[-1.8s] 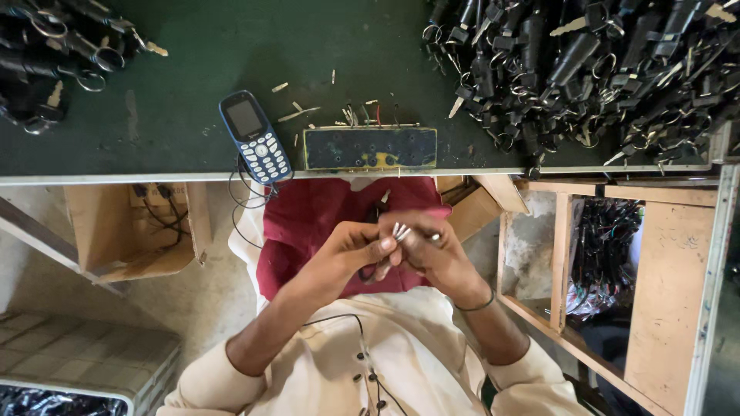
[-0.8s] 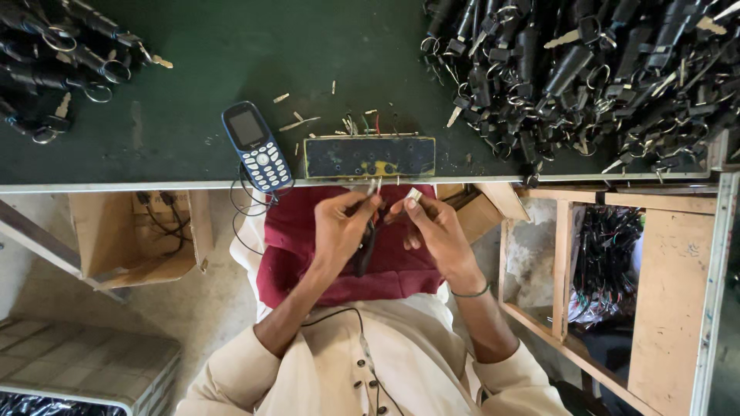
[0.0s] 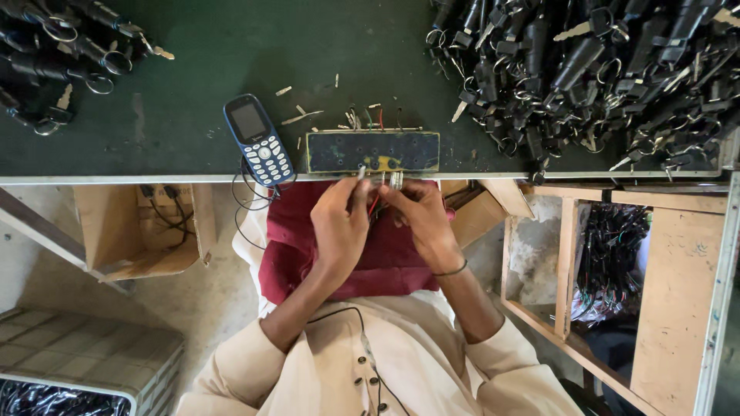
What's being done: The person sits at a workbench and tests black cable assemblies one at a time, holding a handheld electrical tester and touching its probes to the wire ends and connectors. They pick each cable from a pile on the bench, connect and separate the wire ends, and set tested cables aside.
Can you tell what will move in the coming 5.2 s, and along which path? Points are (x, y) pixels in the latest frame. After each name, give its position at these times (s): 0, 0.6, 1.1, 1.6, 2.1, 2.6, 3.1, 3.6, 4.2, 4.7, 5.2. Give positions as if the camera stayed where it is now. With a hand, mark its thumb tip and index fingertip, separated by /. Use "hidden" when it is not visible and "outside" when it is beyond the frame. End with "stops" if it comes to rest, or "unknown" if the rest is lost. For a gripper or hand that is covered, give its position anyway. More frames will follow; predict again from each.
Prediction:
black ignition switch cable with keys: (370, 237) (374, 249) (365, 245) (367, 248) (368, 251) (362, 234) (398, 250) (407, 237) (391, 240) (388, 244) (409, 307)
left hand: (366, 184)/(365, 188) (372, 194)/(362, 208) (357, 189)/(353, 199) (358, 193)/(348, 212) (378, 210)/(378, 230) (370, 192)/(383, 199) (370, 196)/(346, 188) (443, 248)/(436, 224) (439, 243)/(441, 220) (427, 248)/(423, 228) (468, 347)/(477, 319)
right hand: (386, 191)/(381, 195) (387, 189)/(384, 195) (383, 188)/(383, 196) (385, 187)/(384, 195) (394, 190)/(385, 205) (377, 211)/(365, 200) (462, 238)/(458, 225) (464, 225)/(460, 214) (521, 204)/(510, 199) (453, 213)/(444, 186) (555, 351)/(520, 272)

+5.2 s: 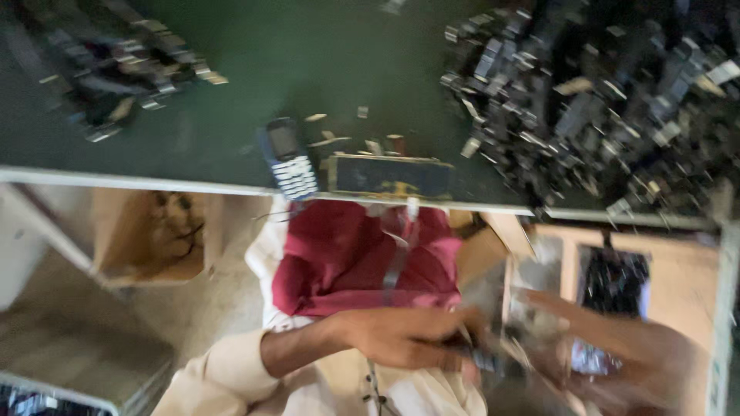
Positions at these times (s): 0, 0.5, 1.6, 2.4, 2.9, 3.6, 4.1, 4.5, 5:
black ignition switch cable with keys: (416, 324) (126, 11) outside hidden hidden hidden hidden hidden hidden
black ignition switch cable with keys: hidden hidden (386, 238) (398, 261) (394, 265) (386, 259) (387, 262) (385, 264) (371, 272)
left hand: (470, 369)/(480, 343) (171, 58)/outside (396, 169)/(419, 182) (408, 233)/(419, 250) (408, 243)/(416, 254) (401, 245)/(401, 249) (396, 250)/(400, 251) (403, 251)/(401, 252) (388, 218)/(383, 228)
right hand: (555, 386)/(522, 305) (553, 211)/(552, 175) (381, 263)/(375, 250) (433, 229)/(418, 220) (424, 237)/(413, 228) (408, 234)/(407, 239) (403, 236)/(399, 240) (421, 236)/(414, 241) (429, 236)/(418, 229)

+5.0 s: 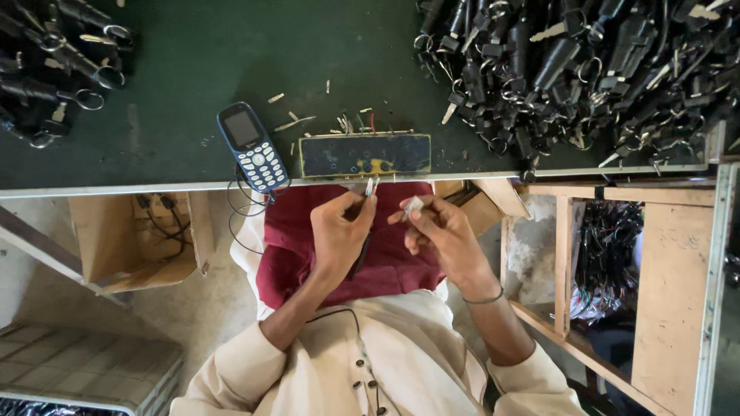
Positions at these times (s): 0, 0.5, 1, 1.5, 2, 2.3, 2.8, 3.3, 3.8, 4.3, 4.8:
black ignition switch cable with keys: (361, 254) (370, 254) (371, 255) (369, 257) (369, 256) (365, 255) (369, 255) (360, 255) (362, 254) (361, 252) (358, 235)
left hand: (372, 197)/(368, 208) (373, 196)/(367, 208) (373, 197)/(367, 208) (376, 194)/(373, 199) (375, 193)/(371, 198) (356, 190)/(356, 193) (362, 195)/(355, 208) (363, 189)/(361, 194) (356, 191)/(349, 206) (355, 188)/(349, 202) (373, 200)/(386, 202)
right hand: (415, 211)/(405, 205) (416, 203)/(405, 207) (415, 201)/(404, 208) (391, 191)/(385, 206) (391, 189)/(384, 200) (376, 193)/(374, 200) (378, 192)/(372, 192) (378, 192)/(372, 192) (379, 190)/(374, 190) (382, 189)/(379, 192) (405, 205)/(387, 206)

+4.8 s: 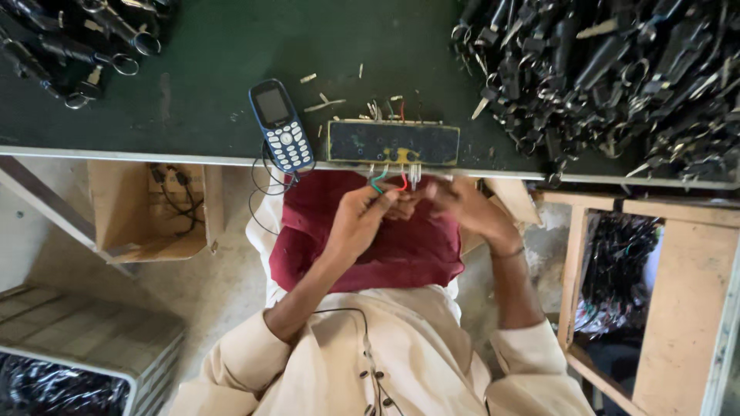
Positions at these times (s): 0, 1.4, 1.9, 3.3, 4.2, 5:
black ignition switch cable with keys: (372, 225) (399, 242) (401, 246) (388, 243) (346, 317) outside
left hand: (391, 191)/(403, 194) (433, 252)/(451, 213) (448, 253)/(443, 232) (431, 260)/(436, 232) (345, 335)/(379, 304) (115, 39)/outside
right hand: (422, 199)/(404, 199) (470, 212)/(468, 213) (486, 239)/(476, 221) (444, 222)/(438, 197) (668, 175)/(664, 126) outside

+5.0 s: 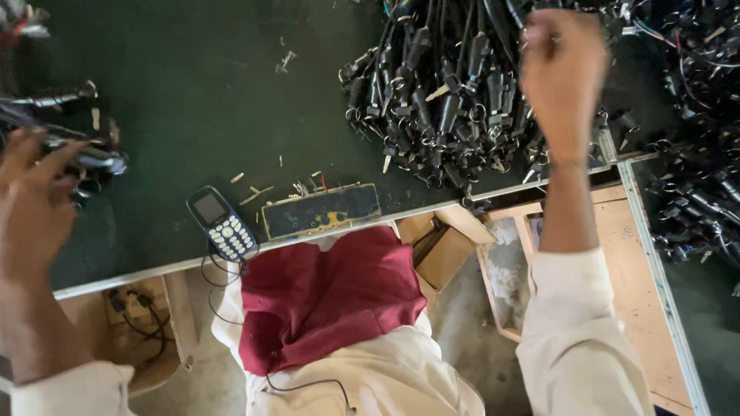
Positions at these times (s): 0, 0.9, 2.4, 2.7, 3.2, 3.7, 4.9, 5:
black ignition switch cable with keys: (549, 46) (353, 264) (353, 276) (348, 278) (347, 280) (346, 281) (357, 298) (356, 298)
left hand: (58, 190)/(83, 135) (355, 212)/(364, 209) (357, 255)/(363, 251) (361, 261)/(361, 258) (355, 272)/(358, 266) (359, 266)/(360, 264) (349, 245)/(348, 254) (344, 243)/(342, 251)
right hand: (538, 30)/(534, 21) (357, 288)/(337, 273) (367, 243)/(362, 241) (363, 247)/(359, 243) (360, 253)/(359, 253) (362, 253)/(365, 258) (387, 245)/(377, 256) (385, 242)/(376, 256)

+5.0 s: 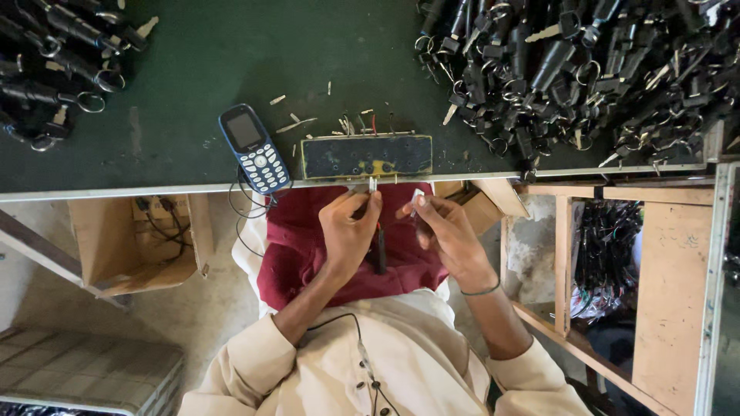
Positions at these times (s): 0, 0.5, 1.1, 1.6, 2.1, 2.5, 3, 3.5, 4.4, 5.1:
left hand: (378, 193)/(374, 201) (382, 192)/(373, 203) (379, 192)/(375, 199) (376, 186)/(373, 189) (364, 185)/(362, 187) (354, 182)/(353, 188) (364, 197)/(358, 206) (364, 191)/(358, 202) (364, 195)/(356, 207) (361, 194)/(360, 196)
right hand: (422, 200)/(407, 212) (413, 194)/(405, 208) (394, 197)/(392, 210) (391, 198)/(389, 213) (388, 193)/(387, 213) (378, 196)/(372, 197) stops

